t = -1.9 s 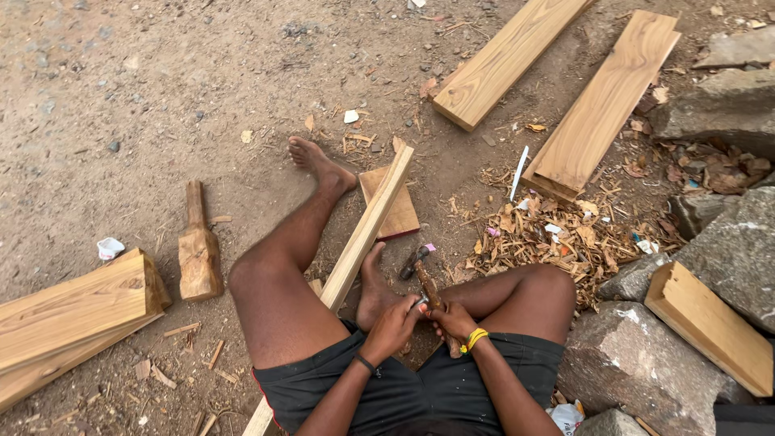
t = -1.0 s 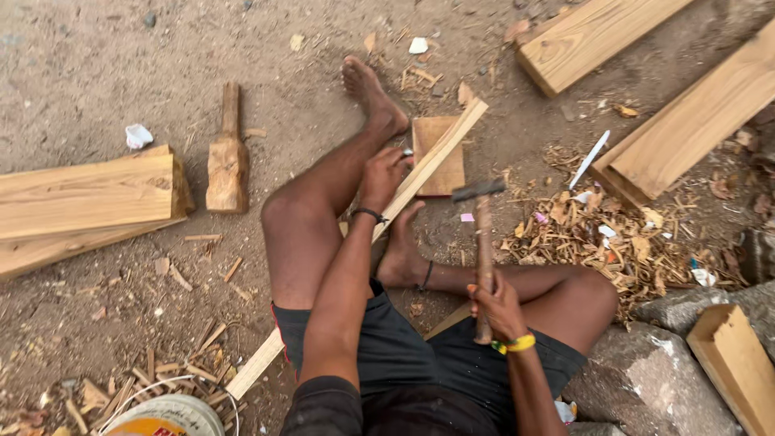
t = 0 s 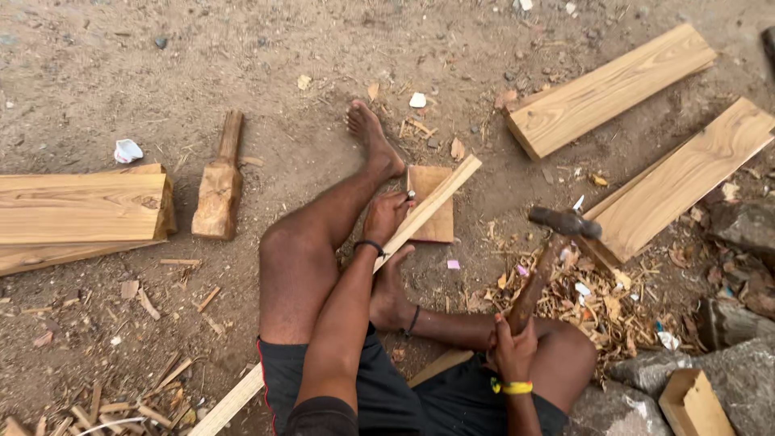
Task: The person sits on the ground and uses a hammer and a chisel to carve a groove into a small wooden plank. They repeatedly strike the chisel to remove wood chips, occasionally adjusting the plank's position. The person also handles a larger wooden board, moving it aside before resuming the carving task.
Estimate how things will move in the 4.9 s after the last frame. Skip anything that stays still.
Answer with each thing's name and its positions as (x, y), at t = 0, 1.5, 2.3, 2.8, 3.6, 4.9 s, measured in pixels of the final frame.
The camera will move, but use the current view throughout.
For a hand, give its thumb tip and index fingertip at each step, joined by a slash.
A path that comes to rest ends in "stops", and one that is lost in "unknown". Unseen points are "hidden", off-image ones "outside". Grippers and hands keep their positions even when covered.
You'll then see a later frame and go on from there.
ball-peen hammer with wooden handle: (536, 279) (547, 264) (492, 258) (637, 249) (644, 257) (464, 242)
metal chisel: (407, 199) (417, 190) (414, 192) (422, 193) (424, 195) (420, 202)
left hand: (411, 203)/(411, 199) (420, 194)/(421, 185) (420, 195)/(420, 189) (425, 196)/(426, 187) (428, 198)/(430, 191) (426, 203)/(427, 196)
right hand: (498, 315)/(505, 319) (502, 308)/(507, 304) (465, 294)/(472, 292) (554, 259)/(572, 247) (570, 265)/(585, 252) (470, 271)/(487, 265)

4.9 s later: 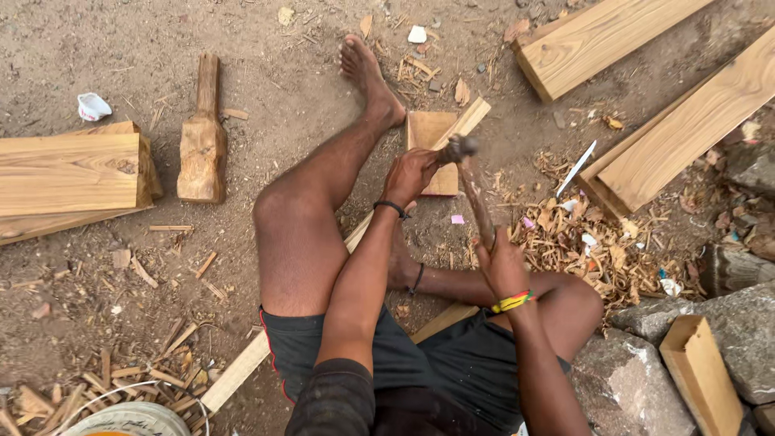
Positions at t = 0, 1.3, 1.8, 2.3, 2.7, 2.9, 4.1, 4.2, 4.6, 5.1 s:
ball-peen hammer with wooden handle: (477, 206) (491, 207) (673, 231) (521, 204) (703, 255) (574, 185) (648, 223) (669, 240) (520, 170) (549, 183)
right hand: (482, 236)/(500, 230) (479, 250)/(490, 244) (597, 228)/(606, 219) (495, 252)/(508, 247) (634, 253)/(636, 240) (524, 231)/(535, 228) (571, 225)/(583, 225) (610, 225)/(622, 221) (493, 191)/(505, 177) (513, 208)/(521, 203)

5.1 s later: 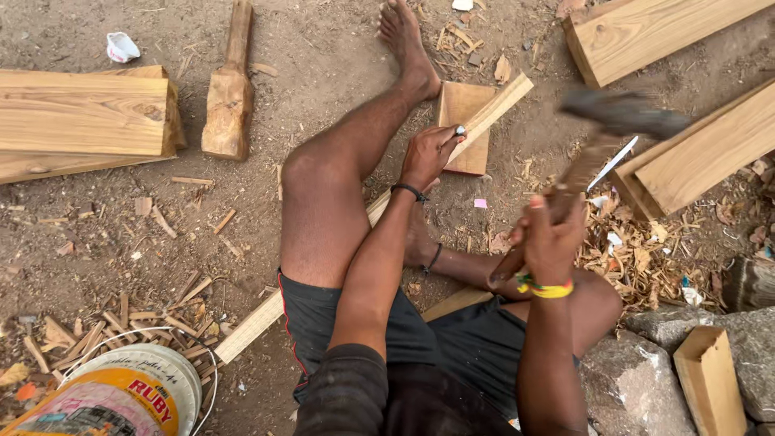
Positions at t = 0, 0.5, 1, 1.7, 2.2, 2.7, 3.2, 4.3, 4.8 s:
ball-peen hammer with wooden handle: (581, 176) (621, 161) (566, 180) (498, 201) (506, 242) (497, 244) (691, 225) (707, 234) (505, 199)
right hand: (539, 199)/(548, 195) (561, 179)/(571, 180) (528, 204)/(532, 209) (485, 221)/(496, 226) (485, 248)/(492, 251) (478, 271)/(474, 271) (591, 234)/(625, 224) (638, 229)/(669, 222) (487, 242)/(503, 234)

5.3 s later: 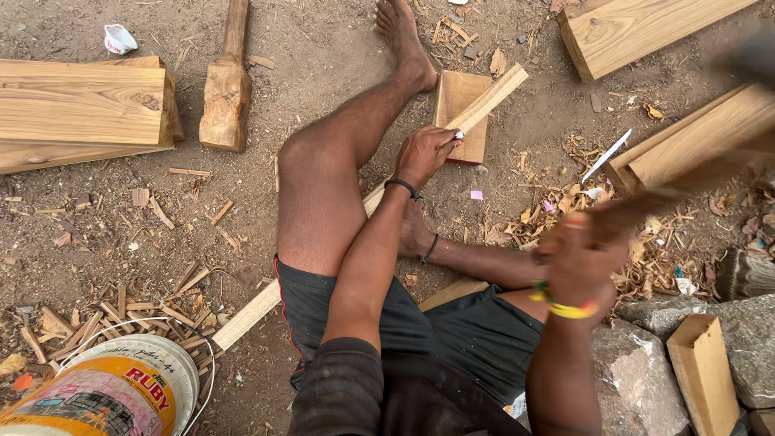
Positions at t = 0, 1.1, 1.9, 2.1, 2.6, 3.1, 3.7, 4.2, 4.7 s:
ball-peen hammer with wooden handle: (666, 194) (482, 240) (482, 237) (497, 233) (704, 209) (572, 171) (751, 259) (503, 180) (697, 200)
metal chisel: (455, 138) (457, 121) (452, 120) (453, 123) (468, 127) (472, 127) (467, 127) (460, 130) (475, 129)
long narrow pale wooden plank: (372, 201) (387, 195) stops
left hand: (457, 143)/(459, 136) (457, 126)/(457, 118) (456, 126)/(457, 117) (460, 127)/(459, 117) (470, 130)/(473, 122) (473, 131)/(477, 121) (472, 131)/(474, 123) (466, 133)/(476, 122) (477, 134)/(480, 126)
right hand: (575, 218)/(598, 211) (465, 259)/(467, 267) (462, 261)/(468, 268) (476, 265)/(484, 268) (606, 229)/(628, 225) (541, 203)/(558, 204) (657, 240)/(674, 235) (496, 226)/(514, 223) (600, 222)/(617, 220)

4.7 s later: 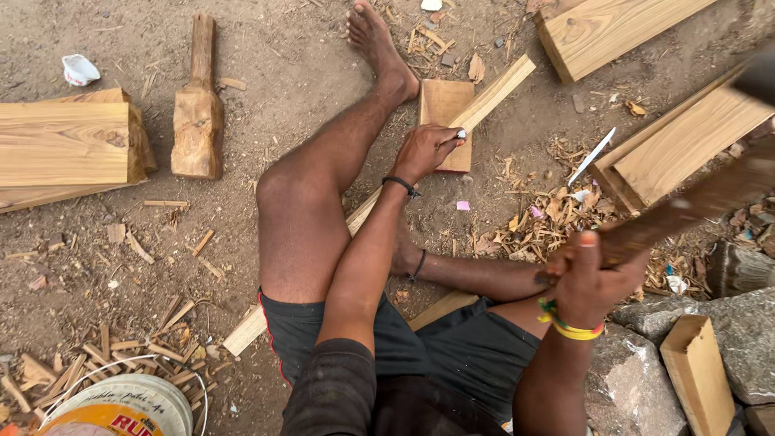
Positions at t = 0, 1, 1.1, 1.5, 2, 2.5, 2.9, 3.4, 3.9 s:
ball-peen hammer with wooden handle: (678, 212) (556, 193) (578, 189) (684, 230) (518, 187) (684, 222) (517, 199) (683, 226) (516, 216)
metal chisel: (457, 137) (444, 133) (444, 131) (448, 131) (441, 127) (452, 134) (447, 135) (456, 142) (451, 144)
left hand: (459, 142)/(461, 133) (450, 137)/(452, 128) (450, 136)/(451, 126) (452, 136)/(453, 126) (447, 128)/(449, 118) (456, 138)/(458, 129) (452, 139)/(453, 128) (459, 148)/(460, 144) (452, 149)/(455, 137)
right hand: (585, 236)/(601, 232) (517, 238)/(529, 242) (529, 234)/(541, 237) (598, 234)/(616, 225) (497, 232)/(510, 229) (599, 225)/(607, 222) (494, 237)/(504, 238) (589, 235)/(604, 227) (498, 253)/(510, 250)

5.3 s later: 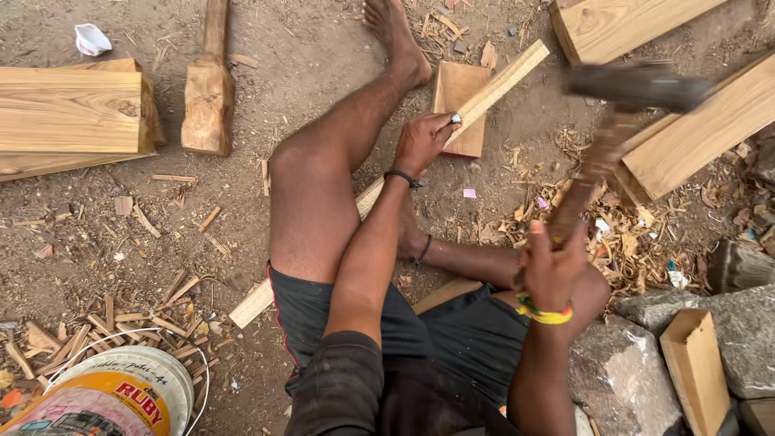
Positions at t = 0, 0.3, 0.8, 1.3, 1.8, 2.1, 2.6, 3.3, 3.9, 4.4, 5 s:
ball-peen hammer with wooden handle: (590, 176) (707, 234) (496, 183) (723, 234) (493, 183) (516, 206) (531, 202) (557, 176) (705, 237) (487, 179) (643, 201)
metal chisel: (452, 122) (451, 125) (449, 121) (455, 120) (450, 130) (433, 119) (433, 115) (446, 125) (442, 125) (438, 127) (447, 129)
left hand: (455, 127)/(456, 120) (453, 130)/(455, 121) (454, 126)/(455, 116) (459, 127)/(461, 122) (454, 134)/(455, 126) (435, 122)/(438, 114) (438, 118)/(438, 110) (449, 130)/(449, 120) (447, 130)/(448, 121) (444, 132)/(449, 123) (449, 133)/(450, 128)
right hand: (534, 222)/(549, 224) (627, 237)/(632, 232) (485, 228)/(498, 224) (626, 239)/(630, 231) (481, 229)/(496, 230) (496, 241)/(505, 248) (505, 242)/(514, 250) (515, 203)/(531, 205) (600, 245)/(615, 236) (493, 212)/(512, 209) (555, 235)/(567, 231)

